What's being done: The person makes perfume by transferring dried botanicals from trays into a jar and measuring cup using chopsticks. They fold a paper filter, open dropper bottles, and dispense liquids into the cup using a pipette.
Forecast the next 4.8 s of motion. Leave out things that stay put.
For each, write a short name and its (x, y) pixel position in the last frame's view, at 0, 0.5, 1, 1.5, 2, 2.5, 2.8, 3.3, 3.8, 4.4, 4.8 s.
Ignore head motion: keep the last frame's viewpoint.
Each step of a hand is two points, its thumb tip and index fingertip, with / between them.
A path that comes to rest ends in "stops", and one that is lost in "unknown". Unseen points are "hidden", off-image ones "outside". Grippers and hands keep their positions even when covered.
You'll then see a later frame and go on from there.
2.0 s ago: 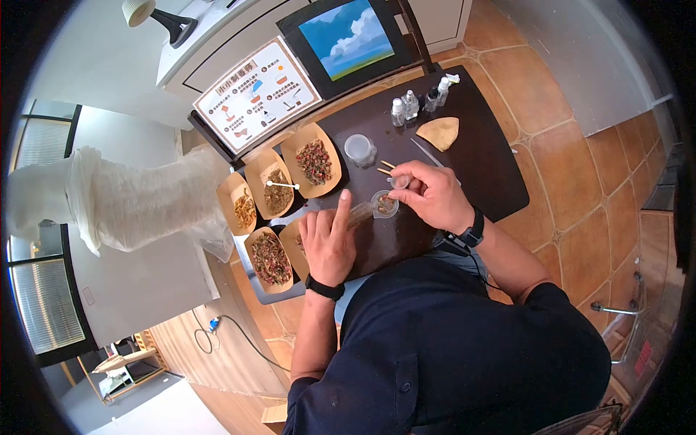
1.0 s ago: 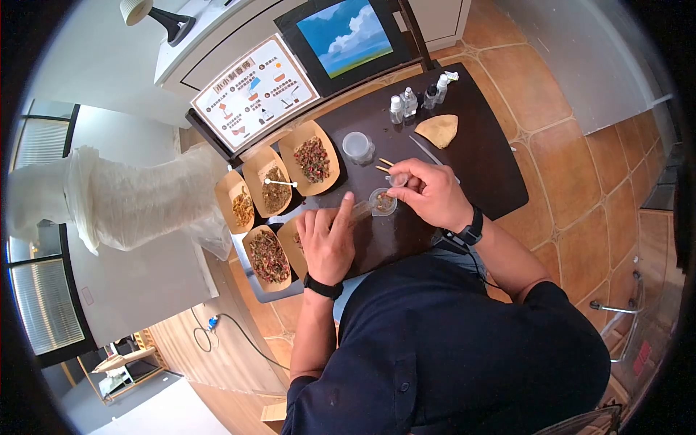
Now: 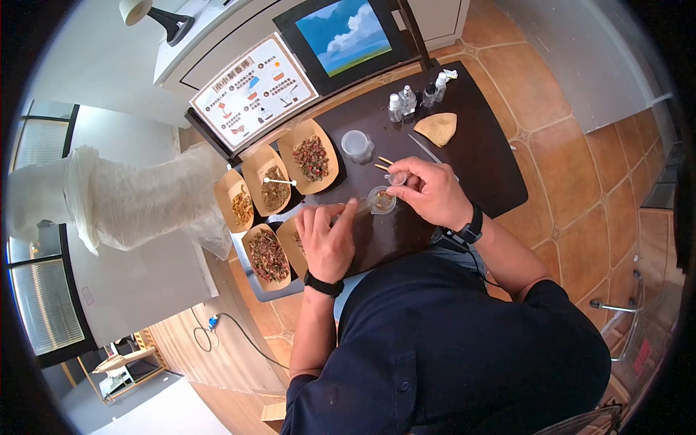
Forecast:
clear bottle of brown powder: (362, 208) (360, 207) (337, 205) (348, 205) (354, 207) (349, 198) (364, 101) (361, 120) (364, 124) (434, 44) (457, 79)
clear plastic bottle cap: (398, 178) (398, 179) (400, 174) (377, 191) (371, 197) (373, 186) (388, 88) (355, 105) (360, 110) (453, 30) (466, 67)
left hand: (344, 218)/(354, 200) (344, 220)/(352, 199) (345, 216)/(333, 195) (348, 217)/(339, 196) (357, 218)/(347, 198) (353, 214)/(336, 190) (334, 211)/(318, 192) (328, 213)/(311, 195) (333, 212)/(317, 193) (333, 211)/(319, 193) (349, 172)/(335, 148)
right hand: (391, 192)/(394, 173) (391, 193)/(394, 174) (394, 185)/(390, 165) (378, 201)/(372, 176) (369, 214)/(360, 185) (366, 197)/(362, 179) (373, 100)/(372, 82) (357, 115)/(353, 101) (361, 121)/(359, 103) (438, 34)/(442, 20) (459, 70)/(459, 55)

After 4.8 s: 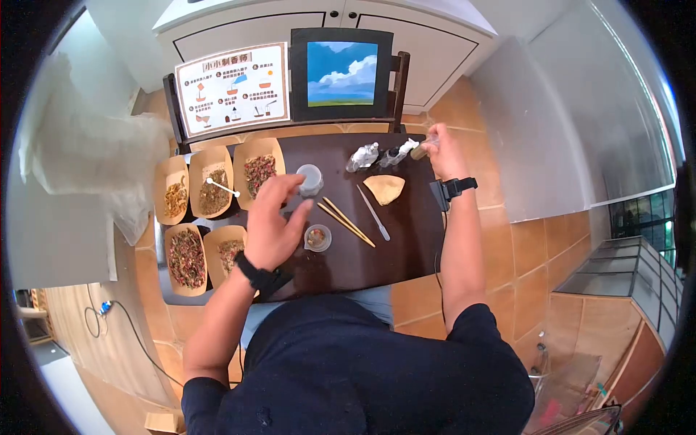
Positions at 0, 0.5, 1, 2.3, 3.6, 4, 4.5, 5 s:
clear bottle of brown powder: (421, 151) (419, 156) (420, 154) (420, 156) (415, 154) (415, 156) (415, 153) (404, 148)
clear plastic bottle cap: (433, 144) (424, 147) (423, 150) (421, 153) (415, 152) (413, 154) (415, 150) (403, 146)
small clear bottle with white cap: (356, 161) (356, 156) (353, 157) (356, 152) (357, 150) (363, 151) (357, 150) (346, 148)
tiny dark dropper bottle: (382, 158) (382, 158) (382, 158) (381, 161) (375, 158) (378, 164) (375, 156) (365, 152)
small clear bottle with white cap: (402, 151) (402, 151) (401, 151) (402, 154) (399, 153) (396, 157) (402, 150) (389, 144)
left hand: (306, 204)/(302, 177) (358, 166)/(356, 135) (362, 166)/(356, 149) (370, 167)/(368, 134) (360, 166)/(362, 152) (365, 168)/(365, 152) (363, 167)/(363, 151) (353, 165)/(353, 148)
right hand: (426, 144)/(432, 132) (418, 152)/(419, 140) (408, 160)/(414, 142) (392, 170)/(395, 145) (387, 170)/(388, 152) (385, 170)/(386, 152) (386, 162)/(388, 148) (377, 160)/(379, 148)

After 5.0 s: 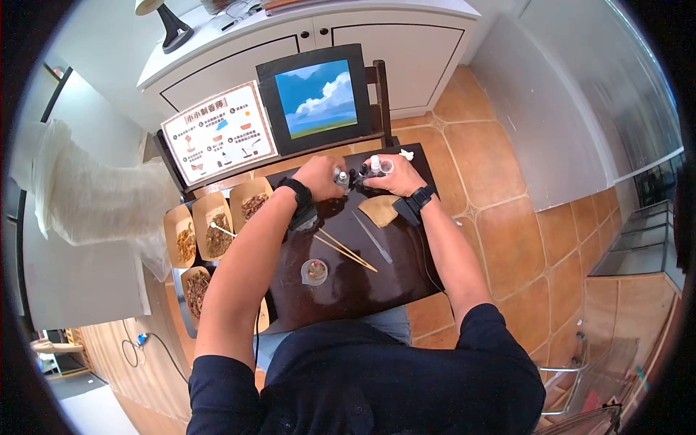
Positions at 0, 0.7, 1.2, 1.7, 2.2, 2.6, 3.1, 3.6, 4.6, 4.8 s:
clear bottle of brown powder: (384, 171) (360, 171) (365, 170) (371, 170) stops
clear plastic bottle cap: (386, 166) (360, 167) (365, 166) (372, 166) stops
small clear bottle with white cap: (336, 174) (308, 172) (306, 168) (306, 171) (298, 171) (282, 166) (266, 177) (320, 213) (386, 164) (383, 165)
wide clear liquid bottle: (343, 179) (315, 179) stops
tiny dark dropper bottle: (352, 177) (326, 178) stops
small bottle with black cap: (363, 172) (339, 174) stops
small clear bottle with white cap: (374, 165) (349, 168) (353, 166) stops
left hand: (341, 193)/(341, 174) (313, 191)/(314, 172) (312, 185)/(311, 168) (316, 190)/(317, 169) (307, 192)/(310, 162) (294, 188)/(295, 150) (272, 193)/(278, 145) (312, 226)/(323, 184) (248, 256)/(247, 246) (237, 260)/(237, 252)
right hand: (366, 183)/(368, 169) (341, 185)/(342, 169) (343, 183)/(344, 166) (351, 186)/(347, 167) (355, 189)/(348, 158) (363, 188)/(358, 159) (396, 173)/(389, 142) (329, 222)/(323, 198) (390, 161)/(390, 143) (386, 166)/(386, 146)

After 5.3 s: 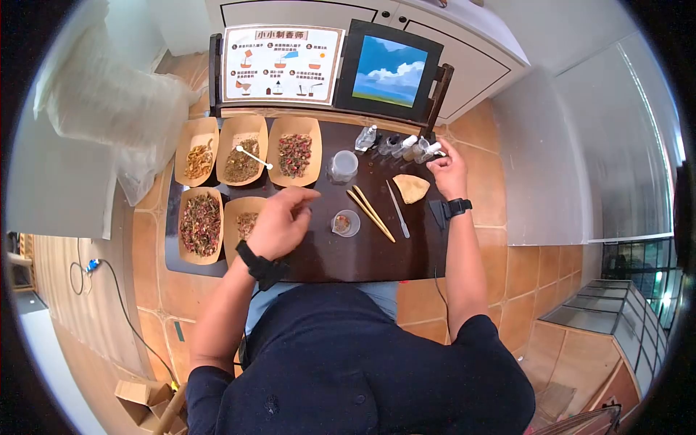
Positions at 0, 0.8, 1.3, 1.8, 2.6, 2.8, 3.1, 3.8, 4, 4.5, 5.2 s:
clear measuring cup with botanicals: (345, 223) (346, 221) (321, 196) (310, 198) (304, 197) (306, 197) (314, 192) (324, 195) (326, 194) (324, 189) (321, 192)
clear plastic pipette: (398, 210) (393, 205) (376, 186) (346, 196) (341, 193) (345, 188) (352, 176) (354, 180) stops
left hand: (306, 210)/(316, 196) (344, 240)/(351, 196) (324, 210)/(318, 182) (314, 216)/(304, 175) (307, 216)/(305, 176) (309, 216)/(306, 175) (304, 202)/(312, 180) (317, 213)/(310, 183) (315, 207)/(310, 186) (304, 191)/(305, 185) (303, 196)/(305, 183)
right hand: (429, 161)/(439, 141) (394, 221)/(406, 222) (389, 198)/(390, 198) (348, 198)/(357, 194) (343, 193)/(344, 187) (348, 188)/(349, 183) (358, 168)/(360, 173) (360, 167)/(361, 169) (361, 166)/(362, 171) (365, 163)/(365, 166) (361, 166)/(362, 170)

